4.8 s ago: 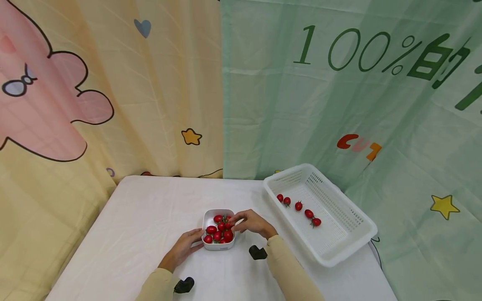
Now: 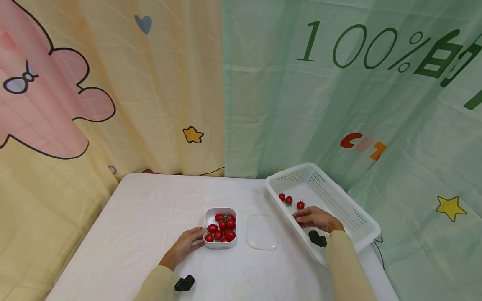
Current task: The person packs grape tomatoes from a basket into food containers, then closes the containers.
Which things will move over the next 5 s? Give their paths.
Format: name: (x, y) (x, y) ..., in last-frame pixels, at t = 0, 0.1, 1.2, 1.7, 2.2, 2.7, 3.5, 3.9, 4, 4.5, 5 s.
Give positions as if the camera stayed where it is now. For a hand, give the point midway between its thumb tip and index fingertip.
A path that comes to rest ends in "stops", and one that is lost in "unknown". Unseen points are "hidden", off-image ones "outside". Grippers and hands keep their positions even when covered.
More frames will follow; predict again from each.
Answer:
red grape tomato: (300, 220) (298, 217) (276, 206) (258, 208) (238, 213) (224, 215) (211, 220) stops
right hand: (293, 220) (293, 217) (274, 205) (255, 206) (235, 211) (221, 214) (232, 204) (251, 197) (255, 195) (272, 190) (282, 188)

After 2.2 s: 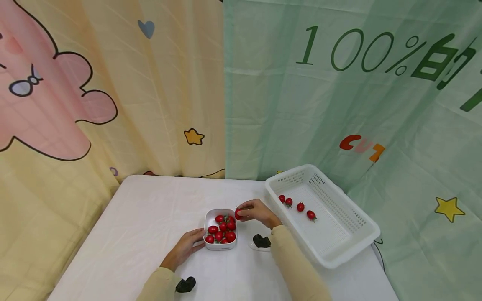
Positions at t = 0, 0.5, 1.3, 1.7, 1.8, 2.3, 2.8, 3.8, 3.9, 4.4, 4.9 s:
red grape tomato: (239, 214) (224, 216) (211, 221) stops
right hand: (235, 212) (221, 215) (233, 205) (251, 198) (255, 196) (272, 192) (281, 189) (285, 201) (284, 203) (281, 208) (283, 209)

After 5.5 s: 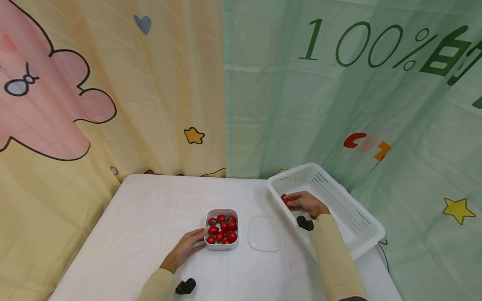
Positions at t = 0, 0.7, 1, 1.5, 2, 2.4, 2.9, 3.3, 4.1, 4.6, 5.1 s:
red grape tomato: (288, 201) (283, 199) (275, 199) (256, 205) (237, 212) (228, 216) (218, 227) stops
right hand: (284, 203) (281, 199) (274, 200) (254, 206) (234, 212) (225, 218) (225, 217) (240, 208) (273, 192) (283, 189) (286, 191)

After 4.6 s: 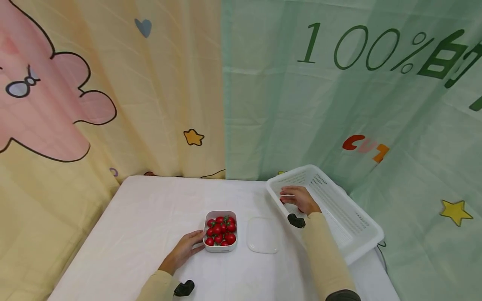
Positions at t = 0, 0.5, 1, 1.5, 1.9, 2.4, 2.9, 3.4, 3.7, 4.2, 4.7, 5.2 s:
red grape tomato: (283, 200) (283, 200) (282, 200) (286, 205) (288, 208) (289, 209) (286, 204) (285, 200) (280, 201) (260, 207) (238, 218) (227, 229)
right hand: (282, 191) (285, 193) (281, 198) (280, 203) (280, 206) (282, 208) (284, 205) (283, 201) (279, 201) (258, 207) (236, 218) (222, 230)

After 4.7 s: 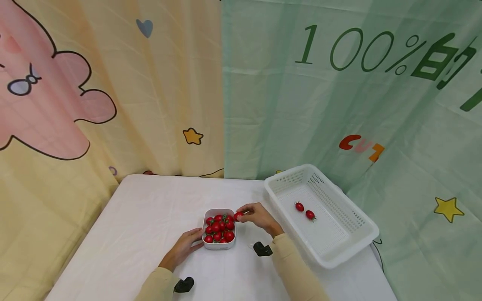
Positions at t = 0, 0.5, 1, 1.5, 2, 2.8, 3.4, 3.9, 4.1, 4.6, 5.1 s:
red grape tomato: (237, 217) (226, 227) stops
red grape tomato: (300, 207) (300, 207) (300, 207) (300, 207) (300, 207) (300, 207) (294, 207) (289, 209) stops
right hand: (235, 216) (221, 228) (225, 226) (252, 211) (277, 200) (298, 199) (296, 205) (286, 209) stops

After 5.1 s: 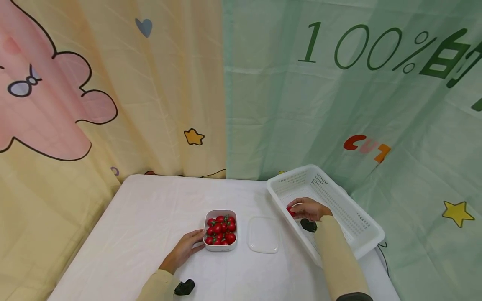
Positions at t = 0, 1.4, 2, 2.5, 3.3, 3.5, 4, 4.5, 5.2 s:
red grape tomato: (291, 210) (281, 204) (247, 210) (232, 215) (218, 218) stops
right hand: (288, 210) (280, 204) (244, 210) (229, 214) (243, 206) (253, 202) (279, 198) (301, 200) (312, 210)

